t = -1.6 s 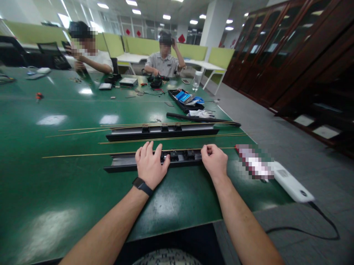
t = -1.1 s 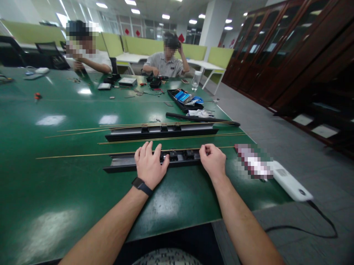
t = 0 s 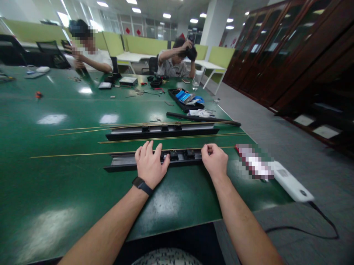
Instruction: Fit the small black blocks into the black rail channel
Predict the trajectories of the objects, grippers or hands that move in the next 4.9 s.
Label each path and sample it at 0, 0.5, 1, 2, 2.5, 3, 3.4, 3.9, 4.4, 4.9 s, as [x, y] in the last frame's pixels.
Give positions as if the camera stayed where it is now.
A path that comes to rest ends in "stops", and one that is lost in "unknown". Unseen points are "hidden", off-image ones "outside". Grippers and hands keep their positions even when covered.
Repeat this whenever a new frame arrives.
long thin brass rod: [131, 152] [129, 153] [128, 152] [127, 152] [126, 153] [125, 153] [123, 153] stops

